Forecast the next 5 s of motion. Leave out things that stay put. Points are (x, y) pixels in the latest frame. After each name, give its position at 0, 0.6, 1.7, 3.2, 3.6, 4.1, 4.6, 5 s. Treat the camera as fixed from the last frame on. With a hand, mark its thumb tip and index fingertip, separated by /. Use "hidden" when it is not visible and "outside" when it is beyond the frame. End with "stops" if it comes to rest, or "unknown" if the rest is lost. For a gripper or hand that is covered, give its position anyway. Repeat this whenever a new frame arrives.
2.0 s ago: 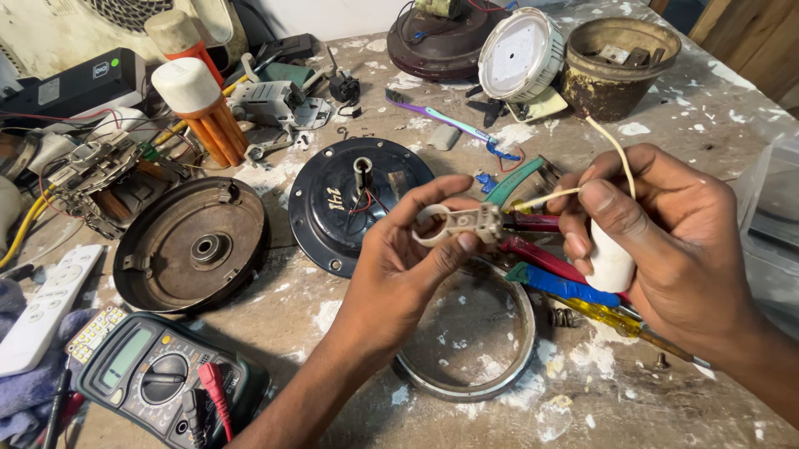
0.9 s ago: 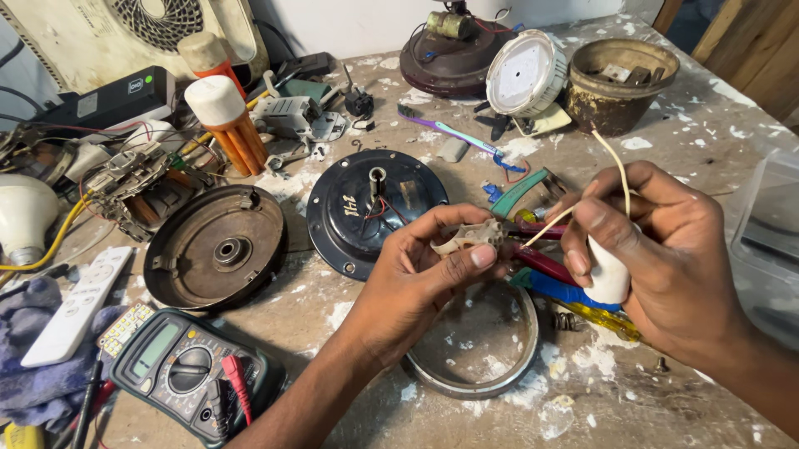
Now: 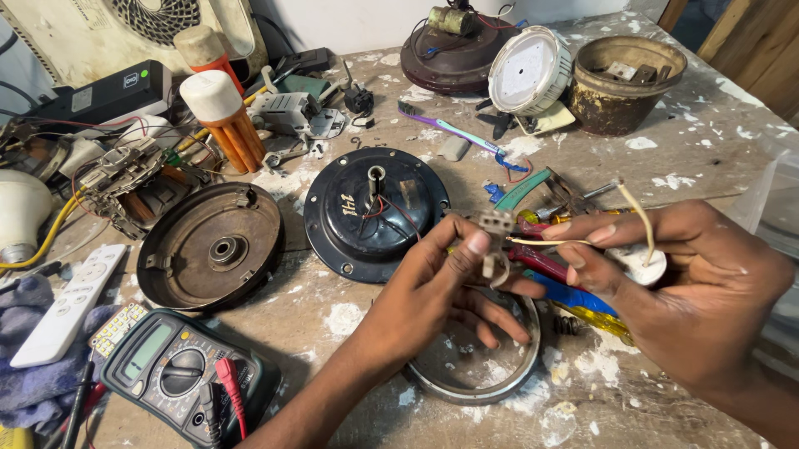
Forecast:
beige plastic terminal block with ring clip: (496, 234) (495, 233) (474, 264) (471, 262) (477, 246) (477, 240) (475, 249) (475, 250)
white cylindrical capacitor with wires: (638, 267) (633, 261) (613, 270) (596, 288) (606, 275) (610, 274) (612, 279) (610, 281)
left hand: (474, 236)/(495, 251) (479, 255)/(463, 212) (496, 273)/(473, 251) (490, 277)/(461, 244) (492, 264)/(476, 228) (484, 257)/(462, 229) (492, 264)/(458, 239) (490, 265)/(456, 241)
right hand: (581, 251)/(611, 238) (597, 222)/(619, 211) (558, 257)/(577, 242) (532, 274)/(556, 258) (543, 255)/(568, 248) (549, 259)/(575, 249) (553, 261)/(579, 256) (550, 263)/(577, 256)

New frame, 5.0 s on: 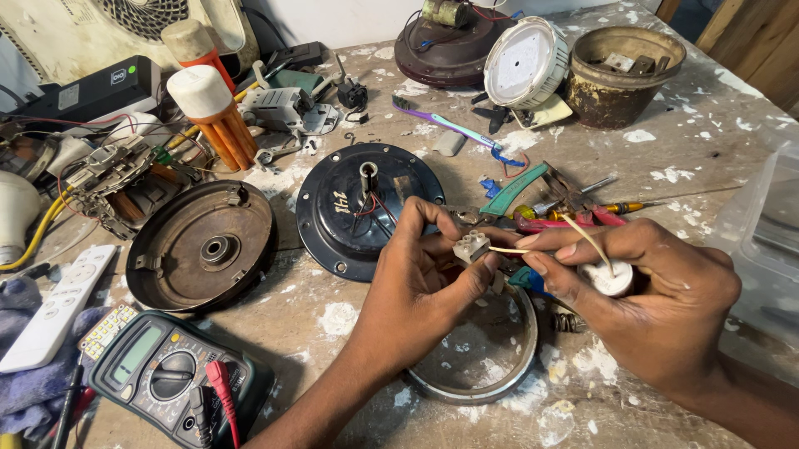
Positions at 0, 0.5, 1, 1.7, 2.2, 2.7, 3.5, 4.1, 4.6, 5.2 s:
beige plastic terminal block with ring clip: (472, 247) (473, 249) (476, 250) (472, 243) (472, 239) (463, 234) (483, 251) (485, 251) stops
white cylindrical capacitor with wires: (609, 277) (609, 277) (604, 285) (600, 286) (600, 286) (590, 291) hidden hidden hidden hidden
left hand: (487, 262)/(453, 238) (490, 263)/(453, 238) (491, 267)/(453, 243) (494, 257)/(498, 215) (492, 258)/(502, 217) (489, 253)/(498, 215) (503, 280)/(518, 225) (502, 280)/(515, 224) (503, 281)/(515, 226) (509, 284)/(520, 229)
right hand: (548, 259)/(576, 252) (547, 257)/(575, 249) (537, 262)/(575, 260) (534, 266)/(571, 261) (533, 264)/(567, 257) (542, 258)/(537, 243) (528, 286)/(530, 259) (529, 278)/(533, 259) (526, 276)/(531, 257) (531, 282)/(533, 257)

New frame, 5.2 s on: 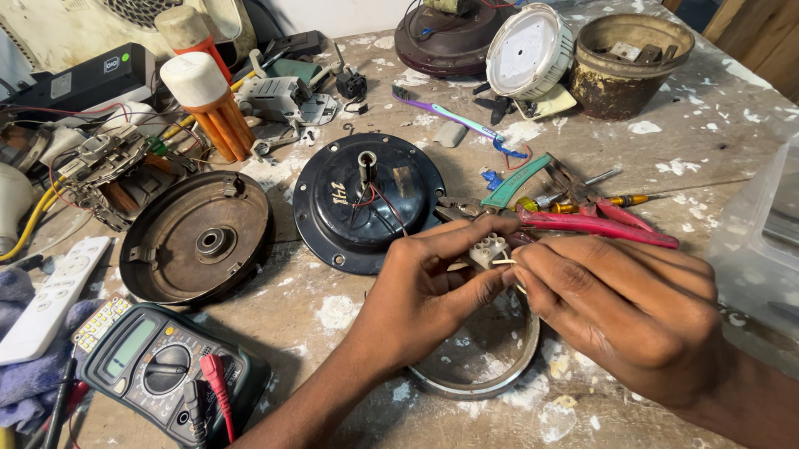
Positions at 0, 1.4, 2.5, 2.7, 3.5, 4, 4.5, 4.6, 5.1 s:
left hand: (510, 277)/(522, 222) (507, 280)/(518, 237) stops
right hand: (533, 276)/(535, 250) (527, 279)/(524, 247) (522, 277)/(523, 252) (525, 278)/(528, 256) (521, 281)/(532, 267) (517, 279)/(521, 261) (518, 284)/(530, 268) (517, 286)/(527, 271) (518, 284)/(535, 274)

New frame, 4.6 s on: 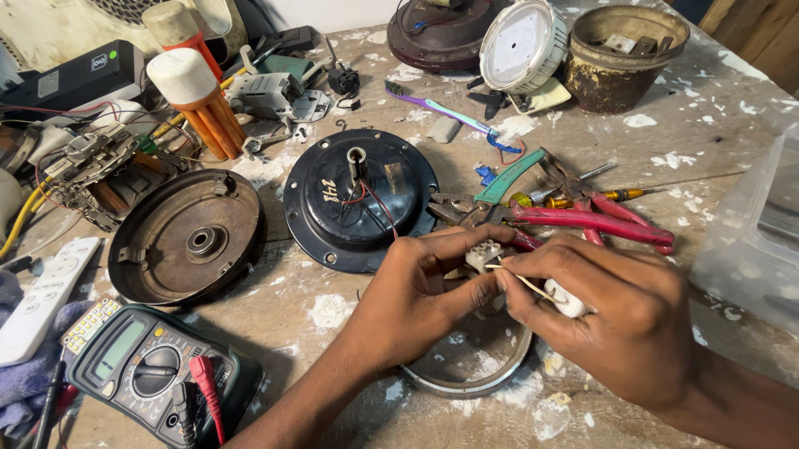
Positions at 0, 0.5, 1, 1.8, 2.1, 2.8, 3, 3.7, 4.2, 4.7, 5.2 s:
beige plastic terminal block with ring clip: (484, 256) (486, 257) (484, 257) (491, 257) (494, 252) (500, 253) (502, 255) (513, 258) (507, 258) (499, 248) (500, 245)
white cylindrical capacitor with wires: (568, 299) (567, 297) (562, 303) (571, 296) (574, 294) (583, 297) (582, 307) (595, 321) (588, 314) (577, 314) (576, 311)
left hand: (499, 285)/(514, 235) (499, 285)/(513, 236) (496, 283)/(513, 235) (501, 287)/(520, 237) (507, 289)/(521, 231) (508, 288)/(527, 226) (512, 288)/(530, 221) (518, 297)/(541, 223) (512, 296)/(539, 221) (494, 284)/(518, 220) (501, 268)/(517, 199)
right hand: (511, 283)/(520, 268) (512, 281)/(529, 270) (504, 285)/(524, 279) (510, 293)/(516, 268) (518, 275)/(535, 265) (521, 279)/(542, 269) (519, 286)/(536, 274) (529, 282)/(553, 277) (527, 285)/(546, 274) (517, 278)/(527, 262) (522, 274)/(538, 264)

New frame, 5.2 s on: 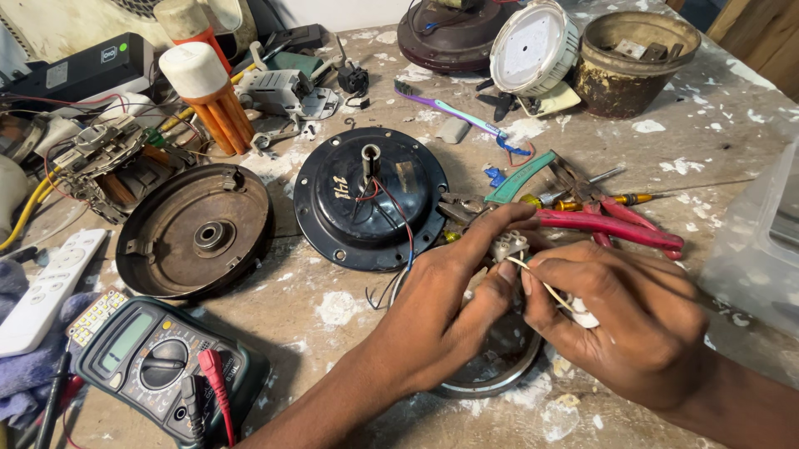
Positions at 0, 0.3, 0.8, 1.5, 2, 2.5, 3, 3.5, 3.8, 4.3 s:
beige plastic terminal block with ring clip: (509, 246) (511, 247) (508, 247) (504, 234) (511, 242) (506, 239) (500, 238) (480, 228) (479, 227) (452, 202)
white cylindrical capacitor with wires: (584, 313) (590, 310) (585, 314) hidden hidden (581, 309) (567, 304) (545, 301) (551, 303) (494, 294)
left hand: (510, 269)/(527, 200) (512, 273)/(527, 189) (507, 271)/(528, 220) (508, 255)/(506, 192) (514, 264)/(538, 204) (511, 262)/(530, 207) (504, 255)/(530, 216) (477, 248)/(498, 196) (478, 244)/(500, 189) (449, 211)/(473, 150)
right hand: (530, 275)/(548, 265) (528, 278)/(559, 271) (530, 279)/(544, 266) (542, 267)/(537, 237) (545, 275)/(536, 248) (529, 267)/(540, 256) (507, 306)/(530, 261) (495, 319)/(512, 254) (551, 201)/(560, 191) (587, 193)/(592, 166)

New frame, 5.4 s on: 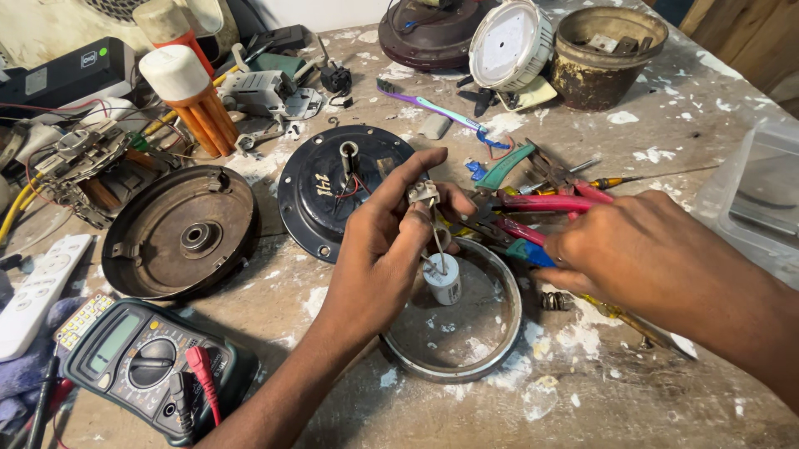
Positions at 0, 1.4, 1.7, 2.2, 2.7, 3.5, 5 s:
beige plastic terminal block with ring clip: (424, 196) (457, 228) (471, 238) (451, 215) (445, 214) (442, 216) (472, 243)
white cylindrical capacitor with wires: (442, 278) (459, 300) (468, 314) (456, 294) (452, 292) (448, 293) hidden
yellow-handled screwdriver: (617, 312) (635, 145) (659, 142) (451, 393) (474, 447) (564, 267) (628, 115)
small metal coil spring: (556, 301) (557, 414) (559, 448) hidden hidden hidden hidden
left hand: (424, 203)/(445, 153) (457, 254)/(473, 155) (474, 266)/(485, 162) (454, 237)/(459, 150) (444, 236)/(454, 151) (444, 237)/(453, 150) (474, 272)/(483, 165)
right hand: (553, 289)/(579, 257) (640, 168)/(613, 135) (642, 162)/(645, 129) outside/(515, 439) outside (522, 268)/(544, 245) (613, 140)/(571, 144)

